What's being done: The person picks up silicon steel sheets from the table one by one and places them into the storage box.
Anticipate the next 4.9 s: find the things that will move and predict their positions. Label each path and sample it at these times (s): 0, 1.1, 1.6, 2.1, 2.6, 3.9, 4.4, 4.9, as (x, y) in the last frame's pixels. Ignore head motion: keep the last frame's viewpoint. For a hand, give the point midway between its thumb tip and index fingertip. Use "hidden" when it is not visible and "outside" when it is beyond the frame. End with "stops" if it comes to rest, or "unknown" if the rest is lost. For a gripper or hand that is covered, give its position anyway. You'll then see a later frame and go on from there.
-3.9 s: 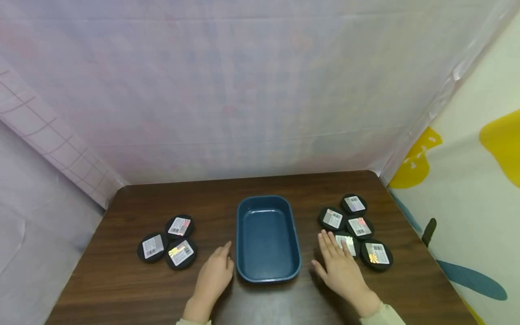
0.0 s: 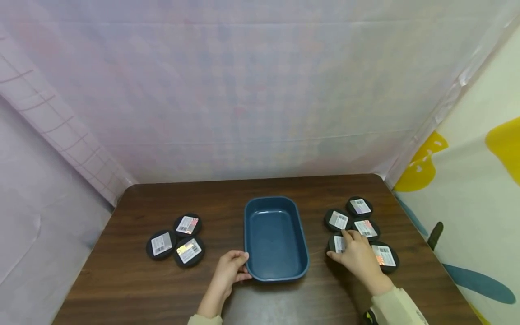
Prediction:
black round disc with barcode label: (343, 245) (313, 233) (292, 239) (285, 247) (280, 253) (278, 259) stops
right hand: (333, 240) (302, 229) (283, 236) (275, 245) (271, 250) (269, 257) stops

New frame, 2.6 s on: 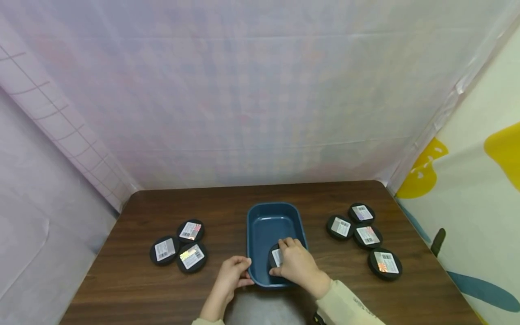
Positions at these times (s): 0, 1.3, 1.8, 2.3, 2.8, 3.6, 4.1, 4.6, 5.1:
right hand: (273, 255) (271, 263) (271, 265) (271, 264) (271, 263) (270, 254) (276, 253) (283, 252) (292, 249)

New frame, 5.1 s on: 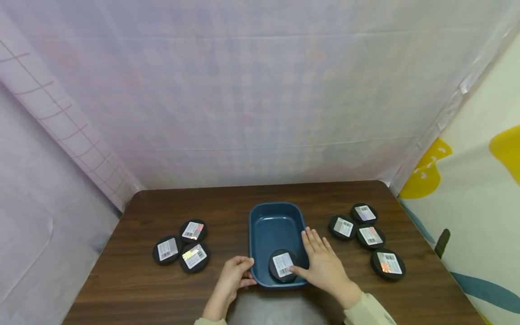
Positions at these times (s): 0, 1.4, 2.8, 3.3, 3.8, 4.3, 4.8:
right hand: (294, 249) (326, 245) (360, 252) (376, 256) (380, 258) stops

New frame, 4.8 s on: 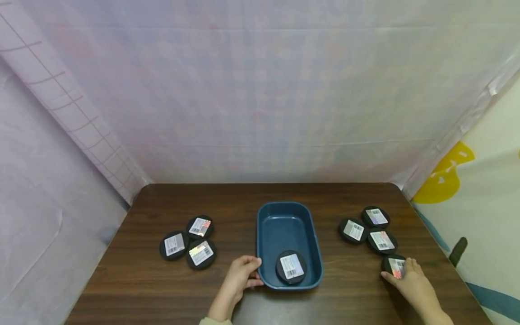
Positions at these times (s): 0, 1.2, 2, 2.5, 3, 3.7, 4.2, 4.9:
black round disc with barcode label: (398, 268) (396, 268) (388, 267) (378, 262) (367, 257) (354, 250) (338, 246) (313, 252)
right hand: (393, 265) (391, 266) (382, 265) (372, 261) (362, 258) (347, 250) (333, 245) (308, 250)

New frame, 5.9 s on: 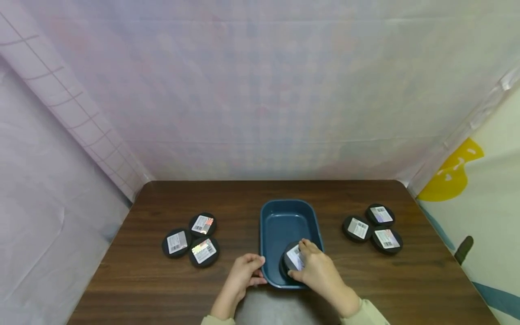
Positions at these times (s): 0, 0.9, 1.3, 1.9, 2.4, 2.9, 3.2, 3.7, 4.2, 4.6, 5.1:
right hand: (292, 256) (290, 261) (290, 262) (289, 262) (289, 263) (286, 257) (286, 255) (294, 253) (305, 250) (317, 247) (331, 244)

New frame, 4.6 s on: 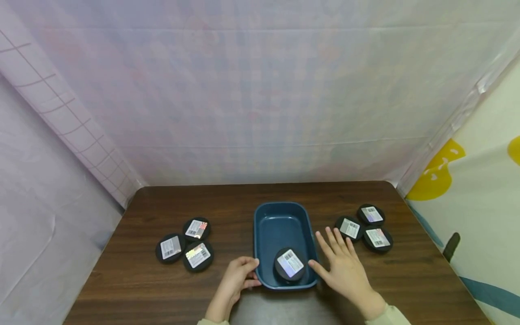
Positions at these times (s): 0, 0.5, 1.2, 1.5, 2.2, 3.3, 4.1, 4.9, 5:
right hand: (311, 247) (324, 244) (344, 241) (350, 240) (362, 235) (367, 230) (370, 234) stops

